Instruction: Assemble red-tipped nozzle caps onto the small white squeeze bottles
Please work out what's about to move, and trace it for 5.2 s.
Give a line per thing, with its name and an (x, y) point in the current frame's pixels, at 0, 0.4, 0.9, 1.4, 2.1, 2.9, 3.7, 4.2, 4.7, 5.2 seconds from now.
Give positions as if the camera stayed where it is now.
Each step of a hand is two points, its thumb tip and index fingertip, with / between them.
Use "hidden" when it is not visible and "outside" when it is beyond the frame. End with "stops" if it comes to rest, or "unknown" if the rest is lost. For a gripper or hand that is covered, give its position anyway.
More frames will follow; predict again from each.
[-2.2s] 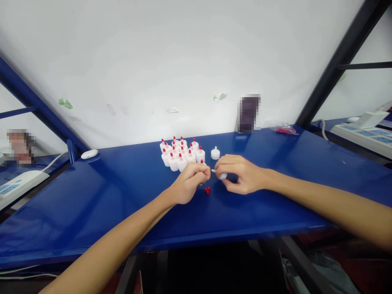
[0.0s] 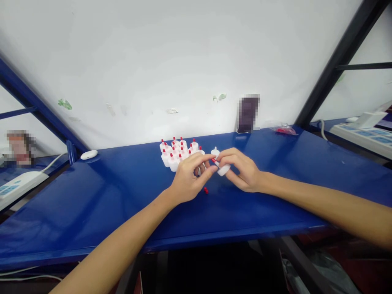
white nozzle cap: (224, 170) (221, 173) (220, 173) (222, 176) (220, 178) (220, 180) (220, 176) (206, 156) (231, 177) (224, 173)
small red tip: (214, 161) (218, 161) (220, 164) (222, 166) (216, 167) hidden hidden hidden (237, 184) (229, 182)
left hand: (218, 168)/(218, 159) (222, 178)/(224, 158) (217, 177)/(222, 171) (218, 179)/(220, 177) (218, 183)/(220, 176) (219, 184)/(215, 182) (213, 166)/(208, 177) (199, 157)/(199, 155) (199, 158)/(199, 157) (192, 149)/(185, 158)
right hand: (226, 169)/(220, 169) (222, 173)/(222, 158) (220, 176)/(214, 164) (225, 177)/(220, 166) (222, 179)/(215, 166) (223, 182)/(215, 175) (221, 176)/(214, 166) (223, 159)/(219, 154) (224, 160)/(220, 161) (224, 175)/(215, 171)

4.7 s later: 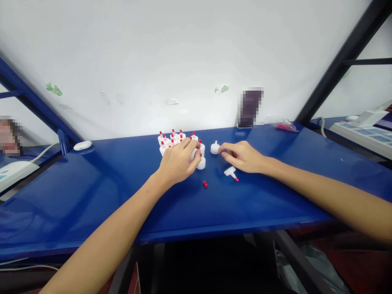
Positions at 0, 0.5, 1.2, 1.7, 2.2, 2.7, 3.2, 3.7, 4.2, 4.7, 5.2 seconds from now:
white nozzle cap: (230, 171) (224, 167) (222, 142) (201, 149) (201, 156) (205, 156) (209, 156) (197, 158) stops
small red tip: (236, 179) (229, 176) (217, 133) (202, 142) (203, 146) (205, 150) (210, 149) (198, 151) stops
white nozzle cap: (215, 147) (215, 147) (215, 147) (215, 147) (215, 147) (215, 147) (215, 147) (215, 147) (215, 147) (216, 147) (223, 160)
left hand: (198, 152)/(198, 151) (192, 142)/(185, 151) (188, 140)/(174, 148) (190, 149)/(181, 159) (183, 147)/(174, 157) (193, 154)/(181, 163) (197, 149)/(188, 161) (176, 135)/(174, 150) (203, 176)/(207, 176) (200, 184)/(207, 184) (209, 167)/(204, 172)
right hand: (224, 155)/(219, 156) (224, 169)/(214, 165) (218, 148)/(220, 142) (200, 156)/(205, 152) (202, 166)/(203, 162) (202, 163)/(208, 158) (208, 160)/(213, 157) (205, 167)/(201, 160) (226, 147)/(226, 151) (220, 159)/(211, 149) (224, 161)/(217, 164)

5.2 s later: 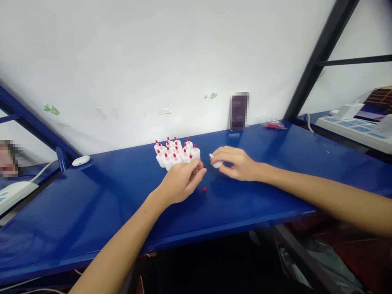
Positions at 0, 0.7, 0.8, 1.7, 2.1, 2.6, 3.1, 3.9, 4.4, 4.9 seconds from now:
white nozzle cap: (217, 163) (213, 179) (212, 178) (211, 173) (213, 171) (213, 169) (214, 175) (212, 189) (212, 189) (208, 181)
small red tip: (202, 180) (202, 169) (202, 169) (207, 162) (209, 162) (209, 159) (213, 164) (209, 177) (209, 177) (207, 171)
left hand: (204, 171)/(200, 176) (202, 166)/(200, 173) (203, 166)/(201, 173) (210, 179)/(208, 164) (211, 179)/(211, 163) (210, 177)/(211, 155) (211, 181)/(210, 159) (217, 192)/(200, 183) (216, 192)/(202, 183) (212, 185)/(201, 173)
right hand: (218, 164)/(212, 167) (217, 179)/(208, 181) (217, 178)/(208, 181) (213, 176)/(211, 165) (209, 177)/(200, 157) (209, 176)/(200, 167) (211, 182)/(214, 174) (212, 194)/(215, 185) (212, 194)/(213, 186) (206, 186)/(209, 179)

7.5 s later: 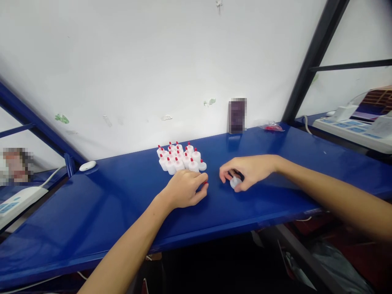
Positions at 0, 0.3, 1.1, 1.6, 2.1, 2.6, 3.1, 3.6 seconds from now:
white nozzle cap: (235, 182) (218, 180) (214, 182) (212, 181) (210, 181) (212, 177) (215, 179) (215, 181)
small red tip: (206, 184) (209, 178) (208, 172) (207, 172) (209, 171) (211, 169) (214, 170) hidden
left hand: (206, 185)/(203, 188) (208, 183)/(204, 183) (205, 178)/(204, 177) (209, 187)/(203, 175) (207, 184)/(208, 172) (207, 182)/(205, 181) stops
right hand: (237, 189)/(226, 183) (219, 186)/(211, 180) (213, 189)/(203, 173) (214, 192)/(202, 168) (214, 185)/(202, 169) (211, 181)/(205, 169) (214, 182)/(217, 179) (214, 185)/(217, 181)

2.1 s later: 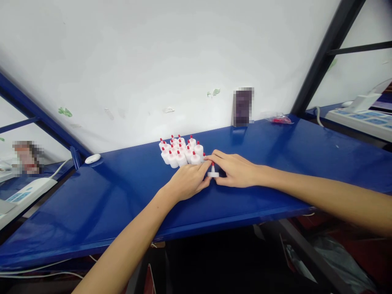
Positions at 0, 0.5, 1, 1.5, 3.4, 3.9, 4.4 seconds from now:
white nozzle cap: (213, 174) (215, 171) (218, 172) (218, 175) (205, 155) stops
small red tip: (213, 164) (214, 163) (217, 164) hidden hidden (204, 150) (204, 150)
left hand: (210, 177)/(211, 165) (210, 175)/(208, 175) stops
right hand: (217, 178)/(205, 163) (214, 175)/(208, 162) (217, 175)/(220, 172) (217, 179)/(221, 175) (203, 155)/(212, 156) (221, 154)/(226, 157) (230, 138)/(236, 142)

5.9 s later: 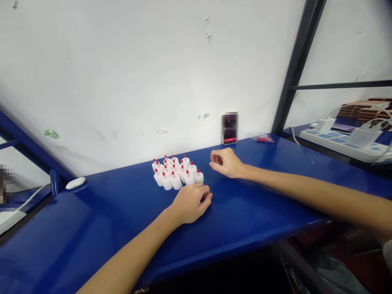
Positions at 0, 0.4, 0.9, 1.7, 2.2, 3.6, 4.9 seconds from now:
white nozzle cap: (199, 180) (199, 180) (201, 183) (203, 181) (201, 184) (200, 191) (194, 193)
white nozzle cap: (199, 176) (199, 176) (201, 179) (206, 179) (211, 185) (204, 189) (199, 190)
small red tip: (198, 171) (198, 171) hidden hidden hidden (212, 186) (205, 188)
left hand: (210, 195)/(203, 202) (204, 190)/(199, 197) (201, 186)/(196, 189) (202, 188)/(202, 173) (201, 190)/(202, 174) (207, 192)/(206, 188) (209, 194)/(200, 201)
right hand: (208, 165)/(213, 166) (202, 179)/(199, 173) (201, 178)/(200, 178) (204, 184)/(208, 176) (207, 190)/(206, 186) (208, 187)/(201, 186) (203, 189)/(217, 195)

